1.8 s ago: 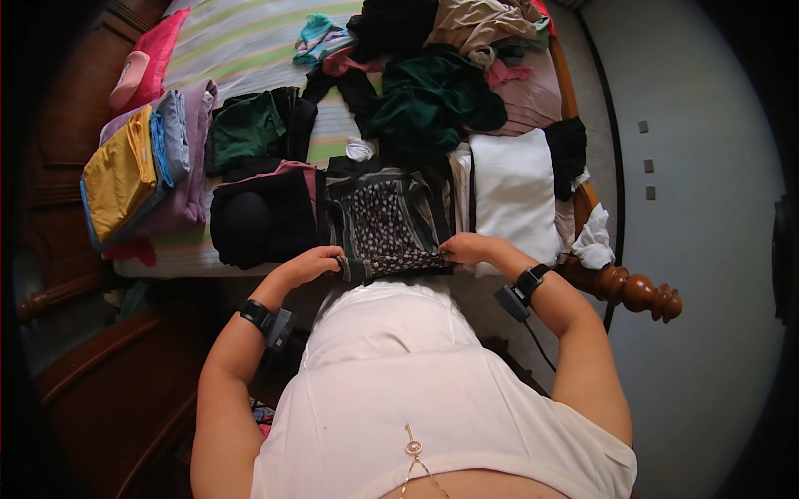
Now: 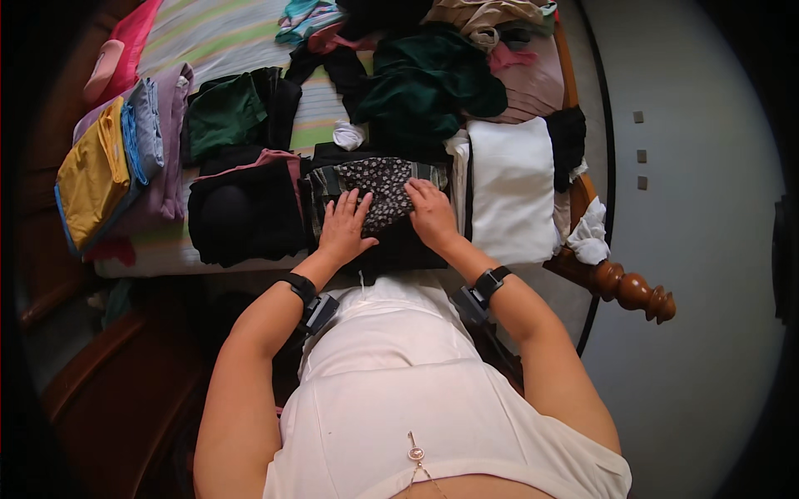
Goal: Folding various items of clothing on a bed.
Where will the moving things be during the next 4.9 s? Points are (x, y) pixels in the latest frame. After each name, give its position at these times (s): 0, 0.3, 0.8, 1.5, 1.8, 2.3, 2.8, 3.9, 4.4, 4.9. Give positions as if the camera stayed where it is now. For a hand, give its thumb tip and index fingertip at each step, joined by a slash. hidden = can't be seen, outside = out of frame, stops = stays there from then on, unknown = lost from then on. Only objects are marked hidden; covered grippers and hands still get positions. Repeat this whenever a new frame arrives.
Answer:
dark floral patterned scarf: (378, 190) (380, 184) (417, 189) (585, 160) (571, 172) stops
small black top: (331, 66) (331, 66) (331, 66) (331, 66) (331, 66) (331, 66) (331, 66) (345, 118) (363, 179) (352, 152)
left hand: (375, 240)/(370, 195) (351, 207)/(359, 180) (403, 194)/(422, 186) (410, 209)/(404, 191) (378, 201)/(373, 189) (315, 169)/(316, 163) (299, 112)/(300, 110) (361, 176)/(344, 175) (344, 243)/(342, 234) (268, 177)/(259, 174)
right hand: (415, 210)/(409, 186) (406, 212)/(402, 188) (428, 186)/(407, 184) (582, 174)/(582, 175) (562, 177)/(574, 171) (459, 187)/(459, 161) (425, 219)/(423, 175) (426, 203)/(427, 179) (399, 182)/(390, 155) (429, 125)/(421, 117)

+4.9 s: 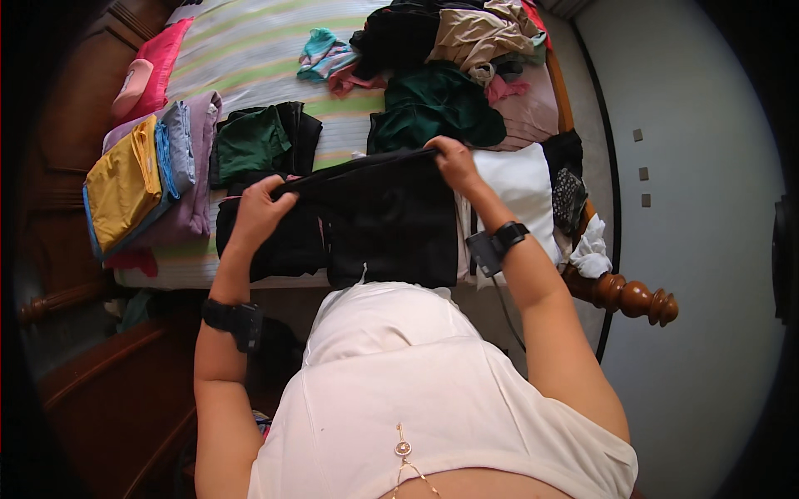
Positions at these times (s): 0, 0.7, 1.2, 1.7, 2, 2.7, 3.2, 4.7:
small black top: (368, 177) (394, 145) (388, 162) (375, 185) (380, 205) (397, 238) (390, 240) (409, 241)
left hand: (297, 195)/(289, 193) (277, 126)/(280, 92) (262, 132)/(274, 123) (247, 142)/(252, 138) (281, 208)/(287, 206) (331, 275)/(325, 258) (328, 268)/(324, 259) (342, 163)/(363, 160)
right hand: (434, 154)/(427, 148) (497, 113)/(488, 113) (497, 132)/(489, 128) (486, 174)/(481, 167) (484, 216)/(486, 208) (489, 261)/(494, 256) (456, 254)/(447, 242) (394, 204)/(385, 184)

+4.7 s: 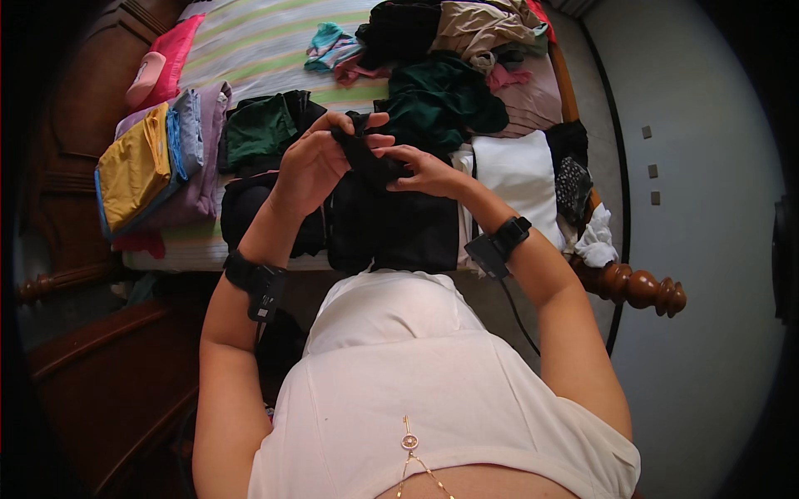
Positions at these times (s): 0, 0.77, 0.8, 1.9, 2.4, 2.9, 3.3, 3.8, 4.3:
small black top: (372, 168) (414, 168) (418, 167) (392, 198) (388, 220) stops
black bra pad: (253, 205) (253, 205) (253, 205) (253, 205) (253, 205) (238, 195) (324, 156) (339, 147) (342, 149)
black bra pad: hidden hidden hidden hidden hidden hidden (325, 197) (343, 185) (370, 188)
left hand: (331, 127)/(352, 125) (395, 193)/(393, 160) (396, 196)/(396, 165) (300, 215)/(302, 212) (266, 229)/(254, 196) (247, 199)/(247, 189) (306, 175)/(322, 157) (322, 162)/(335, 154) (323, 164)/(334, 150)
right hand: (391, 180)/(382, 161) (428, 129)/(416, 126) (430, 129)/(419, 127) (453, 158)/(447, 157) (434, 187)/(430, 186) (401, 185)/(394, 176) (353, 189)/(344, 154) (384, 168)/(365, 186) (394, 210)/(379, 198)

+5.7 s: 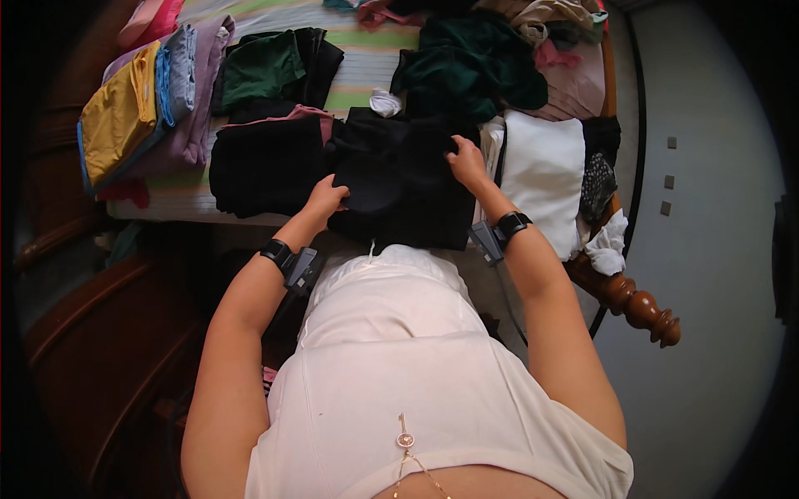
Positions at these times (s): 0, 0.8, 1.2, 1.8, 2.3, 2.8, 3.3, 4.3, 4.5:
black bra pad: (368, 183) (368, 176) (358, 159) (355, 148) (343, 146) (370, 146) (371, 132) (393, 137) (390, 132)
black bra pad: (426, 155) (446, 155) (442, 159) (441, 165) (431, 151) (412, 172) (412, 206) (398, 214) (396, 211)
left hand: (347, 191)/(350, 183) (347, 177)/(341, 174) (324, 154)/(330, 149) (316, 144)/(328, 140) (309, 144)/(312, 147) (338, 141)/(343, 136) (342, 110)/(342, 115) (377, 142)/(384, 152) (381, 147)/(386, 156)
right hand: (447, 153)/(452, 135) (470, 154)/(466, 147) (474, 163)/(468, 145) (470, 162)/(467, 172) (461, 163)/(462, 147) (429, 168)/(420, 152) (421, 184)/(407, 166) (412, 190)/(396, 178) (409, 190)/(397, 180)

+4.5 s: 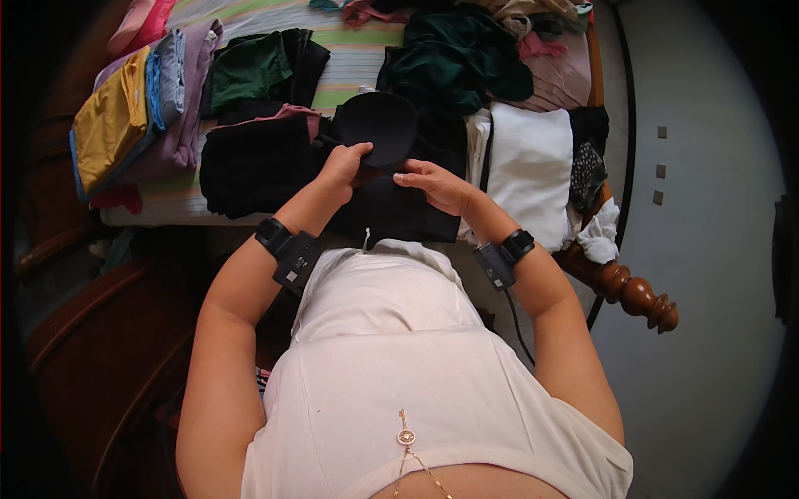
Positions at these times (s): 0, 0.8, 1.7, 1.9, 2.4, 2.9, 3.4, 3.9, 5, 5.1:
black bra pad: (377, 127) (409, 142) (409, 142) (408, 147) (440, 172) (445, 152) (429, 149) (426, 173) (395, 171) (399, 174)
black bra pad: (385, 203) (390, 205) (389, 197) (383, 182) (398, 215) (388, 187) (371, 182) (351, 209) (380, 209) (382, 206)
left hand: (368, 142)/(374, 150) (382, 195)/(379, 186) (382, 178)/(383, 181) (369, 155)/(377, 157) (397, 195)/(404, 190) (372, 183)/(382, 168) (360, 174)/(359, 168) (360, 179)/(362, 177) (364, 190)/(385, 175) (364, 189)/(388, 173)
right hand: (397, 182)/(385, 173) (402, 191)/(399, 183) (390, 216)/(381, 174) (422, 181)/(410, 172) (466, 160)/(449, 157) (474, 146)/(467, 137) (461, 143)/(459, 136) (454, 155)/(453, 151) (416, 166)/(401, 142) (409, 190)/(387, 156)

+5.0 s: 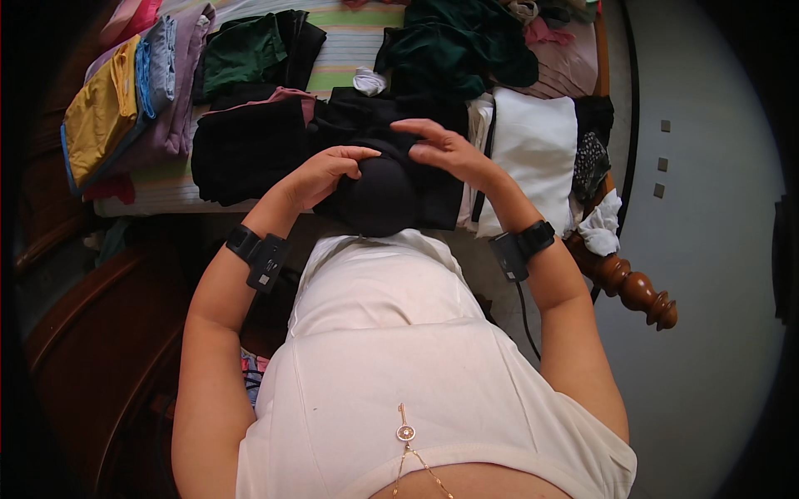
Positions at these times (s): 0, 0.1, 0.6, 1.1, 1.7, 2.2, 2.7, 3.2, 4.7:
black bra pad: (393, 156) (398, 160) (396, 164) (405, 164) (413, 161) (394, 175) (394, 161) (413, 148) (441, 159)
black bra pad: (377, 196) (379, 194) (393, 199) (388, 195) (355, 167) (360, 180) (372, 151) (329, 140) hidden
left hand: (360, 176)/(383, 161) (360, 175)/(386, 158) (372, 191)/(399, 173) (387, 183)/(387, 183) (334, 144)/(340, 134) (345, 169)/(348, 146) (358, 148)/(358, 148) (328, 156)/(337, 158) (397, 183)/(393, 174)
right hand: (416, 152)/(400, 126) (408, 177)/(385, 141) (401, 183)/(372, 138) (428, 158)/(400, 138) (444, 156)/(440, 147) (415, 194)/(412, 190) (408, 165)/(409, 157) (435, 156)/(438, 145) (402, 158)/(397, 152)

